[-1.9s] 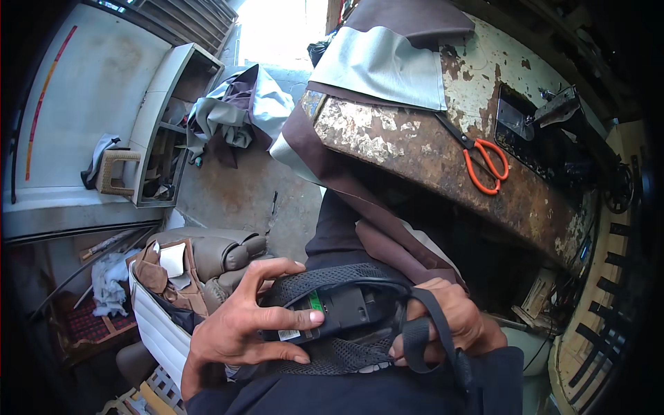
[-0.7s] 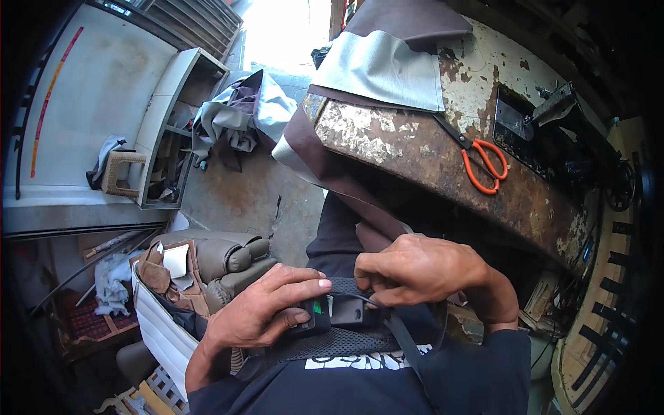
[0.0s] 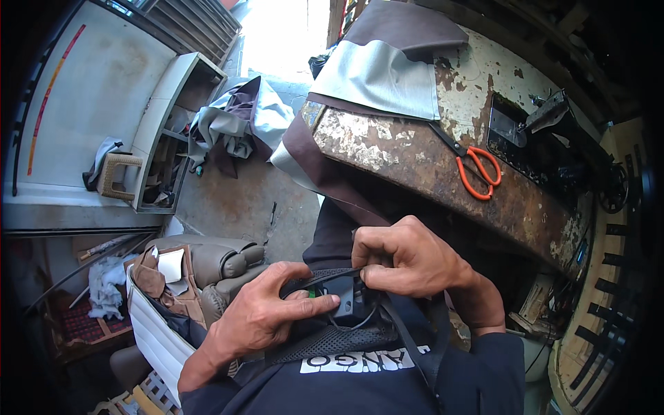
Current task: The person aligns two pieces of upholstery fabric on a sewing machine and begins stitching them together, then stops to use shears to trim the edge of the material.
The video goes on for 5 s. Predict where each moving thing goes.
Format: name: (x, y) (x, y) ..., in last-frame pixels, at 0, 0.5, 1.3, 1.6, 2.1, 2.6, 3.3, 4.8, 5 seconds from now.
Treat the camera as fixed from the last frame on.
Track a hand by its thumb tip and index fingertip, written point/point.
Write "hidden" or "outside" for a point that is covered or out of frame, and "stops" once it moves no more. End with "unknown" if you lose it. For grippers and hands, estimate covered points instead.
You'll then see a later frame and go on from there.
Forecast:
black mesh waist bag with strap: (332, 316) (330, 319) (325, 324) (316, 322) (308, 313) (289, 350) (278, 360) (298, 332) (297, 335)
black electronic device with cable: (334, 299) (331, 302) (331, 310) hidden hidden hidden hidden (285, 320) (283, 331)
left hand: (302, 302)/(339, 297) (328, 320)/(317, 297) (333, 298)/(315, 293) (320, 285)/(312, 280) (318, 278)/(310, 275) (318, 303)/(314, 293) (333, 284)/(319, 279) (265, 358)/(257, 339) (263, 364)/(268, 328)
right hand: (370, 273)/(369, 269) (369, 277)/(362, 271) (355, 286)/(350, 280) (351, 343)/(357, 319) (325, 382)/(312, 365) (330, 347)/(306, 338) (303, 347)/(295, 336) (330, 312)/(323, 297) (330, 317)/(325, 301)

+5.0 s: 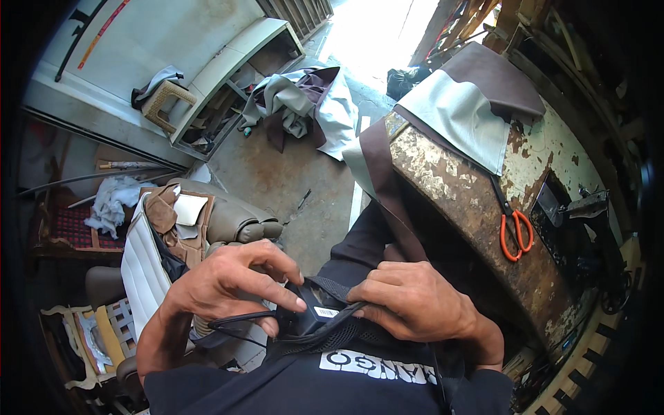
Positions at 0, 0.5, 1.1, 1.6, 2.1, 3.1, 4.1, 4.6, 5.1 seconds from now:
black mesh waist bag with strap: (324, 322) (331, 329) (343, 333) (348, 332) (350, 328) (339, 321) (351, 310) (333, 316) (311, 307)
black electronic device with cable: (311, 313) (335, 312) (336, 316) (352, 308) (346, 314) hidden hidden hidden hidden
left hand: (278, 339)/(297, 307) (321, 326)/(343, 301) (348, 308)/(352, 316) (351, 314)/(355, 277) (343, 297)/(341, 275) (277, 329)/(291, 304) (339, 272)/(340, 263) (312, 308)/(298, 294) (245, 308)/(243, 298)
right hand: (359, 314)/(361, 298) (366, 323)/(369, 304) (384, 342)/(383, 325) (366, 292)/(369, 282) (379, 300)/(367, 270) (349, 293)/(352, 280) (359, 274)/(340, 266) (333, 287)/(334, 283) (357, 273)/(351, 265)

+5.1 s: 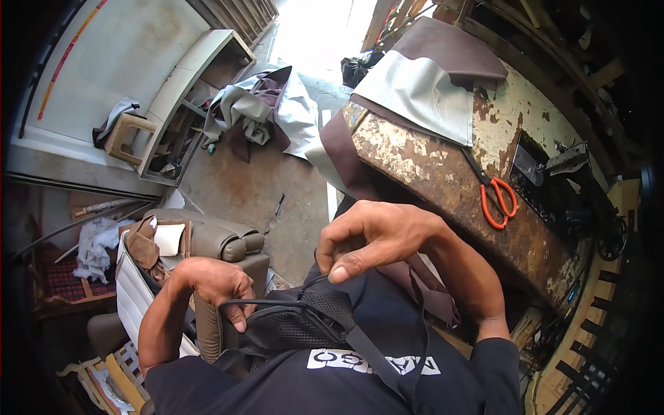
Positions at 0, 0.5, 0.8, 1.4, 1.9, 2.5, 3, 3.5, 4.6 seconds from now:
black mesh waist bag with strap: (303, 320) (400, 283) (459, 324) (519, 300) (572, 269) (313, 222) (330, 223) (327, 211) (384, 237)
left hand: (241, 334)/(236, 323) (372, 368)/(400, 342) (445, 380)/(444, 354) outside/(563, 393) (549, 301)/(551, 285) (311, 243)/(313, 251) (328, 237)/(330, 243) (334, 222)/(335, 227) (386, 245)/(385, 233)
right hand: (337, 281)/(331, 272) outside (483, 308)/(485, 298) (494, 403)/(498, 394) unknown

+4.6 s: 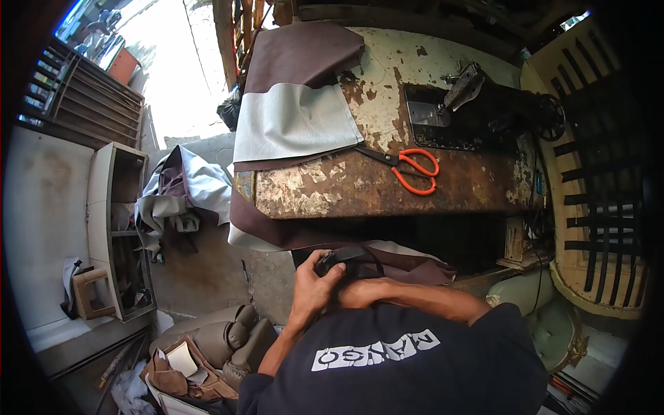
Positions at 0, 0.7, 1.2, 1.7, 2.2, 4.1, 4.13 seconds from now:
black mesh waist bag with strap: (340, 259) (352, 244) (327, 270) (330, 269) (333, 267) (243, 322) (246, 318)
left hand: (345, 268)/(339, 256) (341, 245)/(338, 243) (301, 256)/(317, 267) (312, 260)/(318, 273) (328, 272)/(326, 279) (257, 310)/(259, 321) (259, 305)/(261, 317)
right hand: (334, 312)/(334, 306) (361, 259)/(360, 249) (352, 282)/(341, 268) (350, 279)/(343, 265) (347, 291)/(349, 282) (351, 345)/(345, 344) (349, 347)/(344, 346)

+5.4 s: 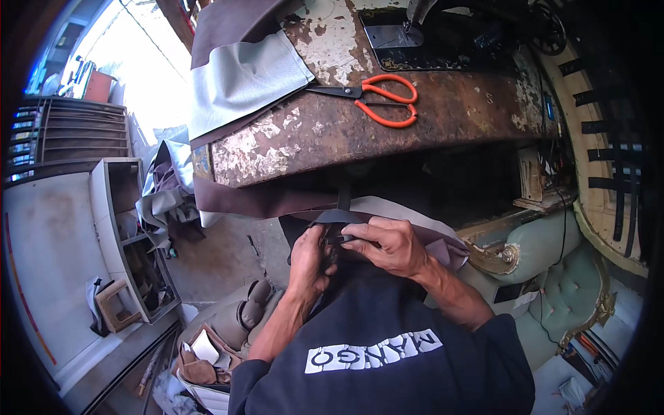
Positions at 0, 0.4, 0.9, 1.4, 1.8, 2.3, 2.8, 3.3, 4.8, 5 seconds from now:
black mesh waist bag with strap: (334, 230) (336, 235) (335, 237) (337, 236) (332, 238) (336, 239) (332, 232) (347, 230) (359, 236) (357, 241)
left hand: (319, 220)/(328, 231) (320, 219)/(328, 231) (333, 223)/(340, 235) (331, 223)/(339, 235) (328, 226)/(334, 239) (326, 227)/(333, 238) (319, 225)/(331, 238) (356, 240)/(357, 244) (367, 247)/(365, 241) (358, 242)/(361, 244)
right hand: (352, 247)/(347, 228) (362, 245)/(347, 238) (365, 251)/(345, 248) (369, 248)/(350, 246) (362, 255)/(342, 251) (364, 255)/(345, 251) (354, 250)/(340, 232) (363, 225)/(360, 215) (373, 247)/(374, 242) (370, 249)/(374, 246)

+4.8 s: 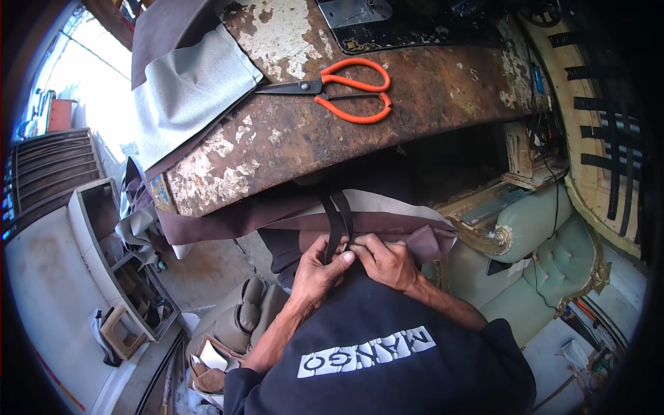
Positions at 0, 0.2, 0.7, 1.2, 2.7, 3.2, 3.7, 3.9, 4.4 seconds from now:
black mesh waist bag with strap: (340, 239) (340, 245) (310, 271) (294, 292) (318, 280) (318, 281) (322, 284) (313, 279) (326, 274)
left hand: (350, 251)/(347, 243) (340, 246)/(344, 245) (287, 218)/(305, 221) (224, 242)/(242, 235) (327, 286)/(313, 269) (325, 290)/(314, 274) (329, 288)/(321, 276) (320, 288)/(312, 275) (327, 285)/(322, 275)
right hand: (357, 249)/(357, 244) (354, 251)/(358, 247) (346, 262)/(338, 229) (315, 297)/(314, 281) (324, 275)/(331, 267) (319, 278)/(333, 278) (326, 277)/(339, 276) (318, 281)/(336, 279) (337, 244)/(339, 257)

